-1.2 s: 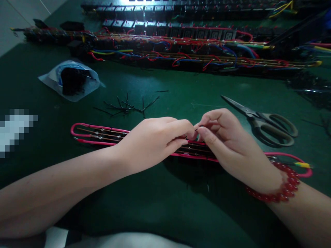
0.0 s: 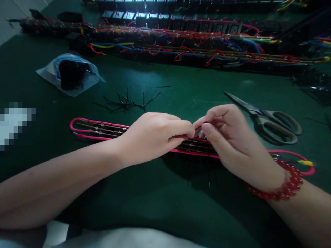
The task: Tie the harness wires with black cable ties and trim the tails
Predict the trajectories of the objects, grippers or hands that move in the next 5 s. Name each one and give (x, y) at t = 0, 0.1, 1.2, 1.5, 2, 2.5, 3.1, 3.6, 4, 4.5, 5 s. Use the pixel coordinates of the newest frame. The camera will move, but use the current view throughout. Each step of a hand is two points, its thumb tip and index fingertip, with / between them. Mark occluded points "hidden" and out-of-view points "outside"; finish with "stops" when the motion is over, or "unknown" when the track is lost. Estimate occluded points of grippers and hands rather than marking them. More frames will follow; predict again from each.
black cable tie: (198, 128) (198, 128) (198, 128) (193, 132) (183, 137) (184, 137) (186, 138) (185, 140) stops
left hand: (185, 133)/(191, 138) (184, 132)/(190, 138) (185, 132)/(186, 137) (181, 134)/(182, 136) (173, 152)/(174, 139) (172, 149)/(169, 140) (181, 152)/(171, 138) (180, 148)/(172, 138) (180, 148)/(174, 138) (183, 152)/(175, 137) (183, 148)/(174, 137)
right hand: (200, 125)/(204, 122) (200, 124)/(204, 122) (202, 125)/(202, 123) (194, 135)/(188, 135) (190, 137)/(184, 139) (191, 136)/(183, 138) (190, 136)/(184, 139) (192, 140)/(184, 142) (191, 140)/(186, 145) (192, 138)/(187, 142) (192, 138)/(188, 140)

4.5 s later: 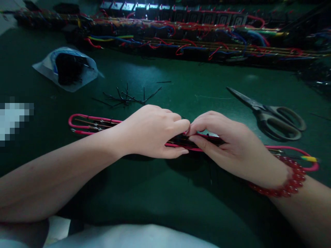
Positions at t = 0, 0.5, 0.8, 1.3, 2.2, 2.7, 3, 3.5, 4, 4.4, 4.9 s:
black cable tie: (188, 136) (189, 137) (189, 137) (190, 137) (189, 138) (188, 138) (188, 138) (188, 140) (188, 142) (188, 144) (189, 145)
right hand: (194, 134)/(190, 138) (194, 134)/(190, 136) (195, 133)/(190, 136) (196, 134)/(192, 136) (194, 136)/(190, 137) (193, 137)/(188, 140) (194, 136)/(189, 139) (195, 138)/(190, 140) (193, 141)/(190, 144) (193, 140)/(189, 146) (195, 141)/(191, 147)

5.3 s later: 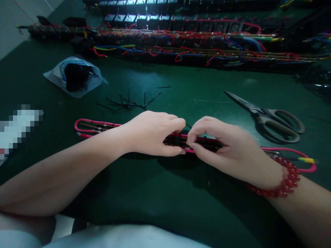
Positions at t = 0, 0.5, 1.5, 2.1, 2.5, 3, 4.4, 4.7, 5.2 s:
long black harness assembly with red wire: (185, 143) (184, 143) (180, 141) (179, 141) (180, 142) (180, 141) (179, 144) (179, 144) (179, 140)
left hand: (179, 147)/(172, 136) (182, 147)/(174, 139) (184, 152)/(180, 158) (184, 165)/(183, 161) (182, 175)/(185, 166) (183, 184)/(186, 171) (180, 174)/(180, 166) (180, 171)/(180, 164) (182, 185)/(183, 171)
right hand: (193, 142)/(190, 144) (189, 144)/(188, 149) (186, 152)/(183, 148) (184, 149)/(184, 151) (183, 149)/(181, 150) (185, 148)/(186, 147) (184, 149)/(185, 143) (187, 151)/(184, 143) (186, 147)/(183, 138)

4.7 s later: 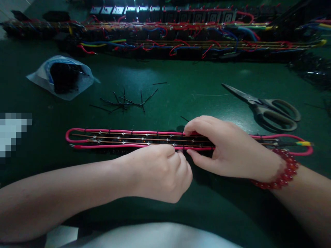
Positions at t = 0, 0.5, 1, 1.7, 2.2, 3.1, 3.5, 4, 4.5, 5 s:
black cable tie: (183, 150) (182, 149) (182, 149) (182, 149) (182, 146) (184, 146) (183, 146) (183, 146) (183, 147) (168, 142)
left hand: (185, 170)/(184, 161) (189, 184)/(188, 169) (186, 177)/(185, 166) (186, 180)/(184, 170) (187, 172)/(185, 167) (183, 165)/(183, 159) (185, 162)/(184, 156) (183, 164)/(185, 156) (181, 176)/(183, 164) (179, 143)/(181, 140)

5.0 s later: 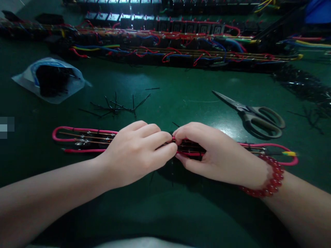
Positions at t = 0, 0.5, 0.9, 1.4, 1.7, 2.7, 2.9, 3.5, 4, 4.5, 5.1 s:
long black harness assembly with red wire: (171, 146) (172, 146) (170, 145) (155, 136) (151, 134) (137, 124) (134, 119) (132, 117) (132, 118) (130, 118) (128, 117)
gray-handled scissors: (250, 114) (250, 114) (250, 114) (250, 114) (250, 114) (246, 108) (242, 99) (267, 139) (247, 133) (230, 134) (229, 135)
black cable tie: (156, 149) (142, 144) (130, 140) (130, 140) (130, 140) (130, 140) (130, 140) (130, 140) (130, 140) hidden hidden
left hand: (169, 149)/(171, 146) (170, 151)/(173, 148) (162, 145)/(173, 129) (148, 137)/(153, 129) (145, 135)/(148, 128) (134, 125)/(140, 118) (132, 121)/(137, 114) (128, 119)/(135, 113) (128, 119)/(134, 113) (129, 118)/(133, 114) (130, 121)/(133, 114)
right hand: (180, 153)/(174, 146) (181, 150)/(176, 149) (213, 127)/(212, 144) (240, 98)/(232, 102) (233, 101)/(228, 107) (245, 114)/(255, 115) (236, 109)/(244, 105) (281, 146)/(254, 147) (245, 141)/(240, 144) (231, 146)/(238, 146) (232, 148)/(236, 148)

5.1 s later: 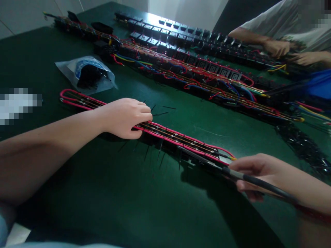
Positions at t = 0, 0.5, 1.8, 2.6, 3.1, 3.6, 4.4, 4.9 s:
gray-handled scissors: (231, 174) (231, 177) (231, 180) (227, 181) (225, 181) (224, 180) (223, 179) (225, 182)
left hand: (142, 129)/(145, 124) (141, 129)/(145, 123) (170, 177)/(183, 173) (165, 151)/(152, 154) (157, 150)/(150, 155) (165, 154)/(151, 159) stops
right hand: (229, 185)/(232, 186) (230, 192)/(239, 192) (224, 191)/(233, 187) unknown

